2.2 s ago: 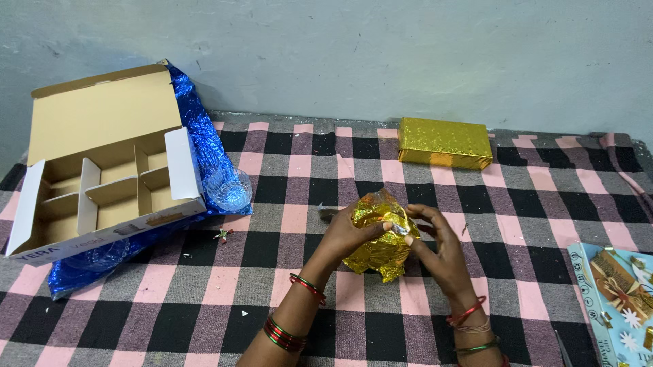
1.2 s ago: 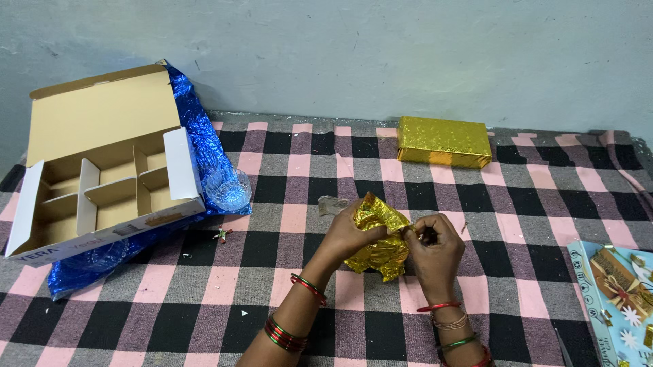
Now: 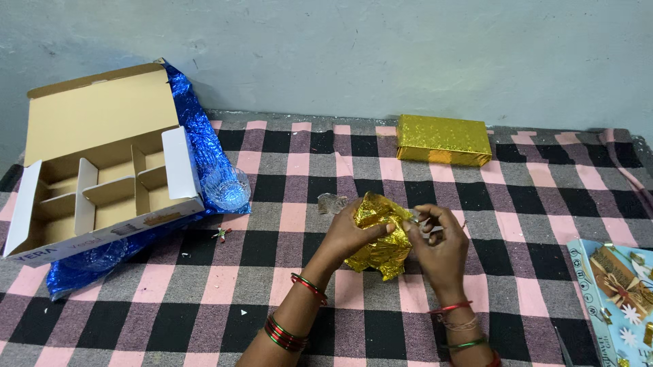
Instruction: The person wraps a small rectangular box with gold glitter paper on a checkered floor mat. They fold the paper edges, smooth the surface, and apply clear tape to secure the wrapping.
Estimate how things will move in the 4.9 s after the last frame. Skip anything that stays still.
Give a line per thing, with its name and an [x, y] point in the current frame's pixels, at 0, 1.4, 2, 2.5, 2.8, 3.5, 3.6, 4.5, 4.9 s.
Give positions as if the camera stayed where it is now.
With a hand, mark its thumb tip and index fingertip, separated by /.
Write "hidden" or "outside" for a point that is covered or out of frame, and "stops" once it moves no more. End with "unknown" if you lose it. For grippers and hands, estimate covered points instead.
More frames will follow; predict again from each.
left hand: [392, 231]/[378, 207] [392, 233]/[376, 208] [391, 234]/[374, 208] [391, 233]/[375, 206] [390, 235]/[376, 205] [392, 237]/[369, 187] [394, 237]/[365, 183] stops
right hand: [407, 227]/[414, 214] [424, 224]/[438, 202] [408, 226]/[425, 206] [406, 228]/[426, 200] [382, 232]/[404, 184] [377, 221]/[365, 195] [373, 222]/[362, 201] [374, 210]/[362, 194] [364, 215]/[359, 193]

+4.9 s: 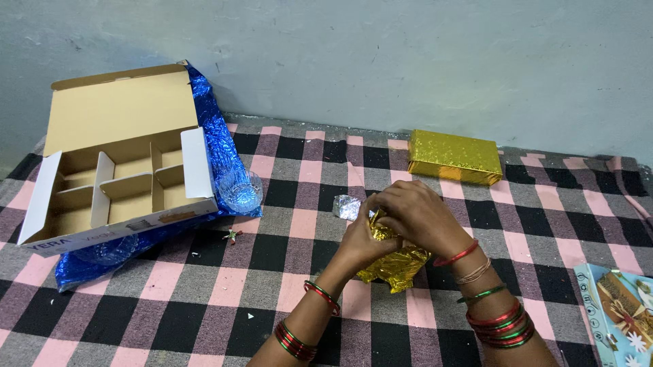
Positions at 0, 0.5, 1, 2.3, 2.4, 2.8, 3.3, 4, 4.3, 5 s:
left hand: [404, 248]/[373, 197] [407, 248]/[371, 196] [407, 247]/[378, 198] [410, 248]/[379, 198] [409, 248]/[380, 199] [402, 250]/[385, 196] [405, 254]/[407, 211] [379, 261]/[393, 223] [381, 256]/[389, 232] [369, 232]/[373, 210]
right hand: [377, 225]/[372, 202] [439, 221]/[443, 185] [420, 241]/[421, 221] [415, 233]/[415, 212] [414, 234]/[412, 216] [411, 247]/[409, 239] [406, 260]/[406, 252] [405, 256]/[407, 252] [404, 257]/[407, 252] [408, 251]/[408, 245]

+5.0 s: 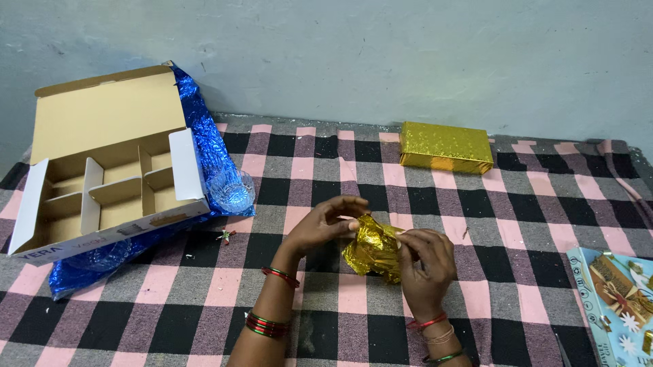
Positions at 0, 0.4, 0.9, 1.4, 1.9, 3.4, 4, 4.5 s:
left hand: [360, 226]/[364, 204] [362, 223]/[366, 213] [367, 225]/[367, 215] [372, 225]/[366, 217] [372, 227]/[373, 223] [370, 231]/[374, 226] [371, 248]/[370, 241] [369, 245]/[369, 239]
right hand: [400, 243]/[400, 237] [405, 232]/[404, 225] [400, 225]/[401, 219] [399, 235]/[400, 229] [398, 247]/[398, 241] [391, 252]/[393, 247] stops

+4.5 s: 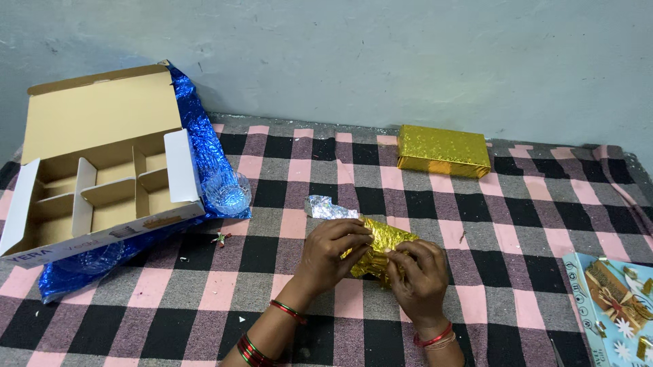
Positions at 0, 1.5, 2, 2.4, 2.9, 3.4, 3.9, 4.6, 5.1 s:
left hand: [368, 248]/[369, 242] [379, 247]/[369, 237] [378, 244]/[377, 234] [380, 246]/[379, 235] [378, 242]/[377, 232] [383, 248]/[373, 217] [378, 248]/[373, 220] [376, 248]/[379, 229] [372, 253]/[379, 230]
right hand: [388, 258]/[391, 254] [405, 255]/[406, 241] [406, 252]/[416, 218] [403, 252]/[406, 226] [415, 250]/[409, 235] [411, 243]/[414, 237] [414, 247]/[412, 230] [410, 244]/[412, 241] [411, 249]/[414, 248]

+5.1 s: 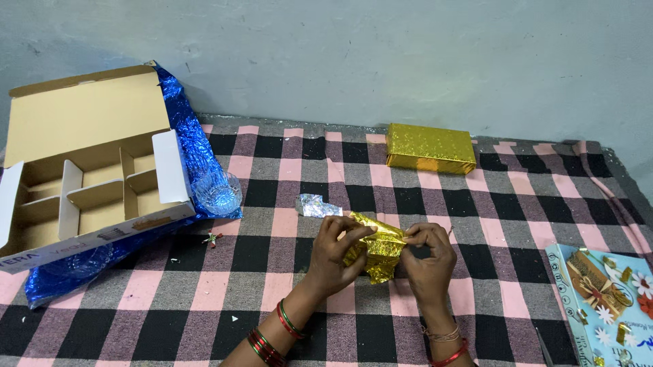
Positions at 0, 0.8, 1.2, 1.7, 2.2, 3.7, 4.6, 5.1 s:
left hand: [366, 250]/[372, 228] [371, 243]/[373, 237] [372, 243]/[368, 239] [372, 241]/[369, 236] [385, 256]/[372, 238] [375, 247]/[370, 240] [371, 257]/[368, 247] [364, 254]/[372, 241]
right hand: [404, 246]/[407, 245] [399, 245]/[404, 242] [398, 249]/[398, 241] [389, 254]/[397, 240] [392, 251]/[395, 244] [393, 256]/[397, 251] [391, 261]/[393, 256] [390, 256]/[390, 249]

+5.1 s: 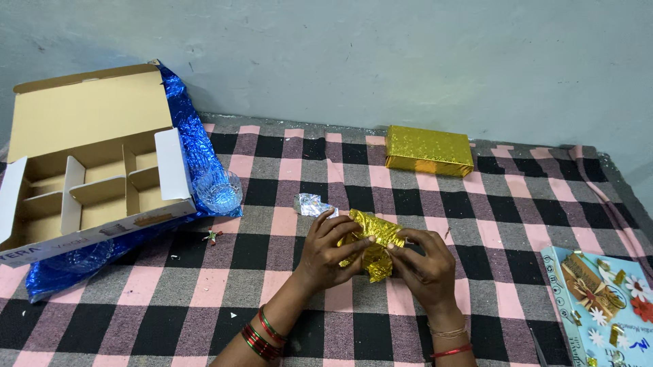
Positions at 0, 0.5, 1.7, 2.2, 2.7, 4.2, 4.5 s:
left hand: [364, 253]/[373, 240] [379, 251]/[374, 239] [383, 248]/[389, 234] [380, 249]/[389, 236] [376, 249]/[384, 236] [373, 245]/[377, 232] [373, 244]/[378, 232]
right hand: [390, 255]/[390, 248] [388, 249]/[390, 243] [404, 242]/[416, 218] [392, 244]/[398, 221] [400, 245]/[415, 212] [627, 352]/[627, 344] [582, 361]/[596, 359]

